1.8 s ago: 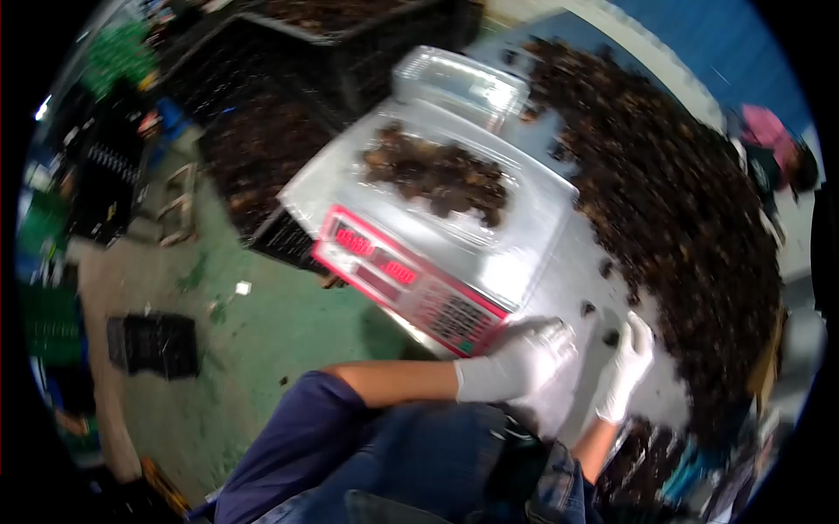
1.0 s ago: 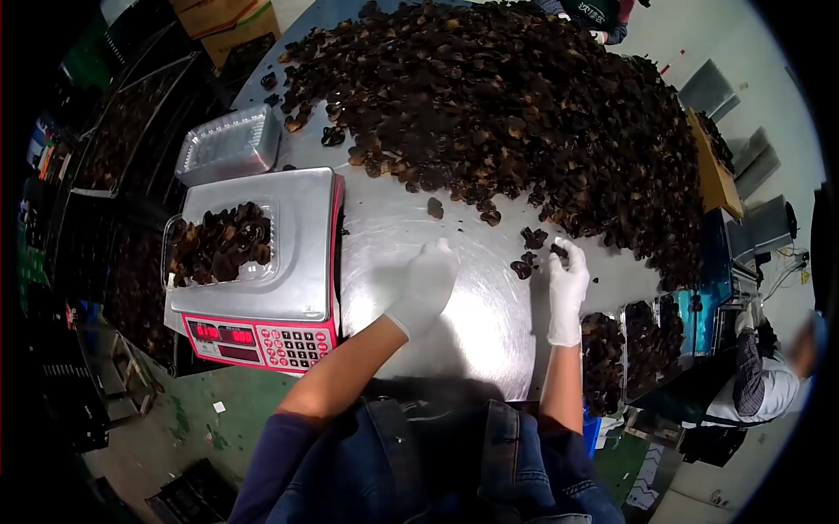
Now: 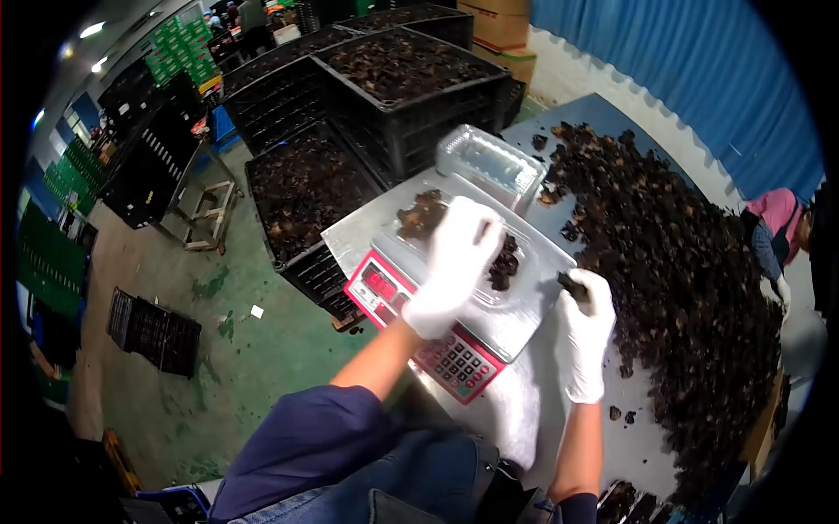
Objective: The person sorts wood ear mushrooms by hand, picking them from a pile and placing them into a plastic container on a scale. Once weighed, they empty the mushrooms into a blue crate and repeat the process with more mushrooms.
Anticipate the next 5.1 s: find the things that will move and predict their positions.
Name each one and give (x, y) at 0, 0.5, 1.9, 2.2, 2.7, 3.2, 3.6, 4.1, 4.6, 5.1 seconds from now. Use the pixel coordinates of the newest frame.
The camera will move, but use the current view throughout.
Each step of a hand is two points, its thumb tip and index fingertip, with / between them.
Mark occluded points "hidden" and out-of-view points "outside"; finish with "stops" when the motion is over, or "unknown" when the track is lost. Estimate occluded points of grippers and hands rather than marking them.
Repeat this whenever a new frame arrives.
clear plastic tray of mushrooms: (459, 242) (463, 238) (503, 278) (539, 316) (633, 516) (623, 519) (622, 523) outside outside outside
left hand: (504, 235)/(501, 230) (416, 198)/(424, 192) (448, 228)/(450, 217) (487, 251)/(492, 240) (660, 475)/(667, 466) (662, 483)/(664, 479) (651, 494)/(654, 485) (662, 519)/(668, 510) (681, 513)/(685, 504) (637, 481)/(655, 472)
right hand: (568, 297)/(573, 279) (512, 256)/(525, 226) (582, 300)/(569, 292) (603, 344)/(603, 331) outside outside outside outside outside (597, 503)/(622, 514)

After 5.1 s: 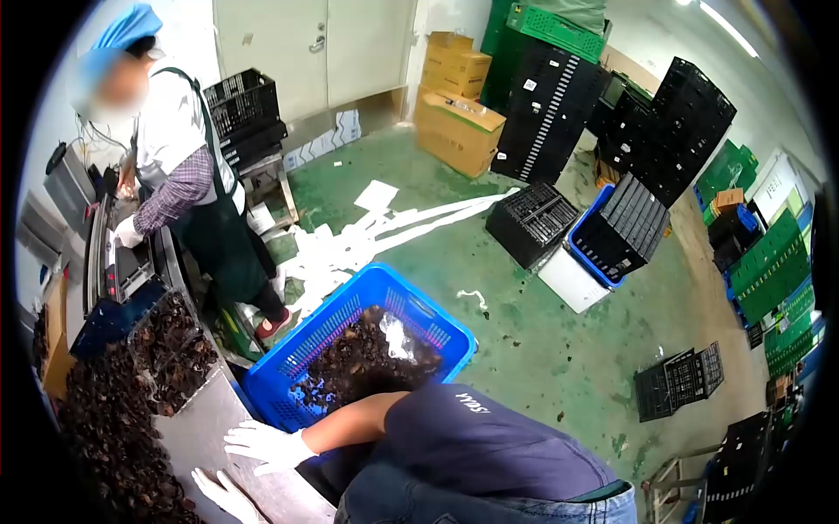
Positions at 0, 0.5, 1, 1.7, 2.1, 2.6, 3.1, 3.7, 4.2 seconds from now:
right hand: (264, 474)/(227, 445) (260, 466)/(226, 439) (615, 240)/(603, 252) (666, 274)/(671, 273) (645, 248)/(639, 244) (409, 359)/(400, 353) outside outside outside

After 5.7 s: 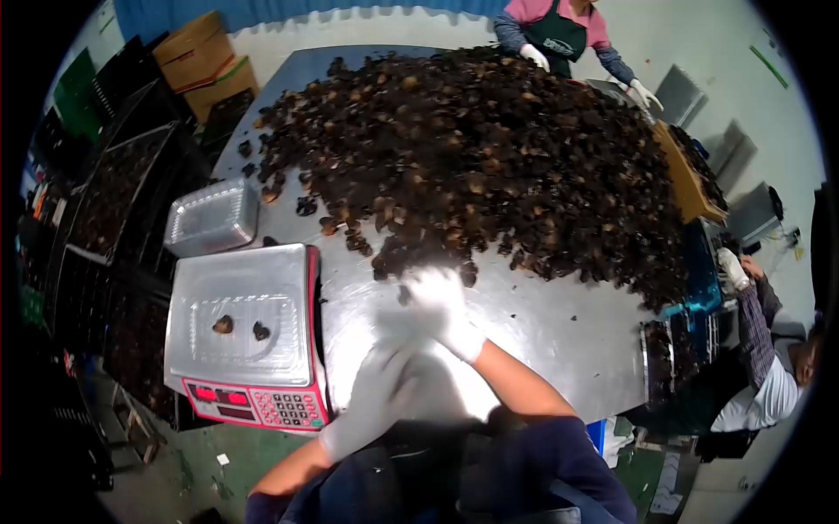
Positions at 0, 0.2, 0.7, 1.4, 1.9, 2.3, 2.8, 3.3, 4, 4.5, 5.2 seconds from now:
left hand: (413, 381)/(403, 342) (432, 350)/(398, 310) (431, 345)/(393, 309) (434, 484)/(417, 465) unknown
right hand: (415, 293)/(415, 283) (467, 290)/(469, 270) (461, 249)/(467, 229) (449, 347)/(455, 318) unknown

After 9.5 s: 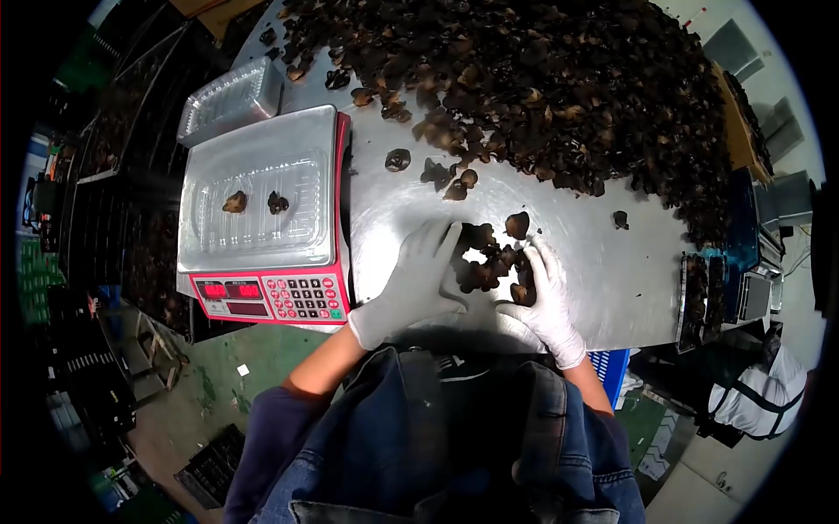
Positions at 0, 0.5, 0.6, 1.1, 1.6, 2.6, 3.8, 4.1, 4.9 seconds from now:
handful of wood ear mushrooms: (492, 261) (483, 264) (482, 264) (513, 253) (521, 267) (524, 248) (241, 198) stops
left hand: (466, 304)/(457, 223) (467, 286)/(471, 229) (465, 287)/(468, 228) (487, 278)/(494, 212) (484, 292)/(493, 243) (508, 251)/(508, 240) (434, 274)/(438, 226) (444, 184)/(440, 157) (428, 186)/(416, 161)
right hand: (498, 308)/(525, 245) (489, 291)/(486, 260) (485, 296)/(483, 265) (557, 261)/(577, 230) (559, 269)/(565, 256) (484, 251)/(487, 230) (536, 225)/(547, 197) (504, 228)/(507, 213) (520, 152)/(530, 126)

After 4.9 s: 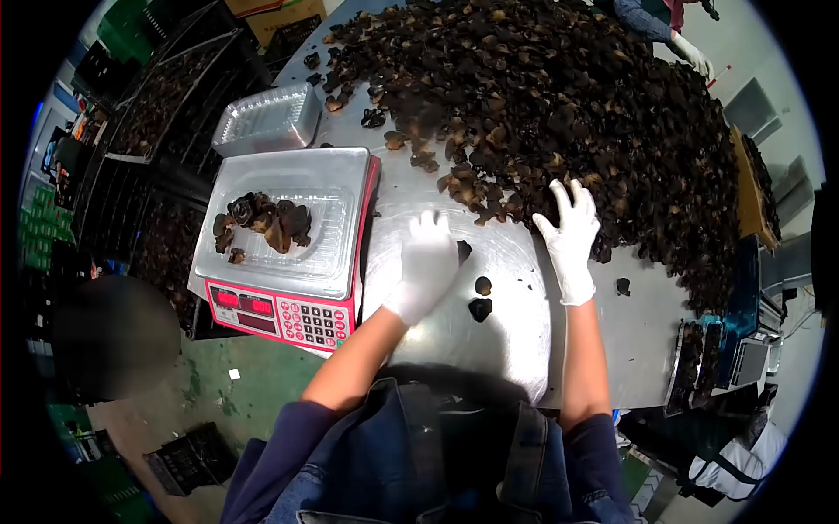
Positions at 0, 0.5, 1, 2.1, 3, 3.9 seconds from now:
handful of wood ear mushrooms: hidden (509, 287) (499, 288) (489, 293) stops
left hand: (448, 240)/(440, 215) (497, 220)/(501, 213) (481, 243)/(494, 224) (499, 239)/(499, 234) (540, 410)/(545, 406) (477, 300)/(491, 269)
right hand: (538, 219)/(551, 195) (526, 312)/(525, 295) (528, 240)/(534, 224) (559, 234)/(562, 218) (545, 279)/(547, 259) (489, 311)/(504, 267)

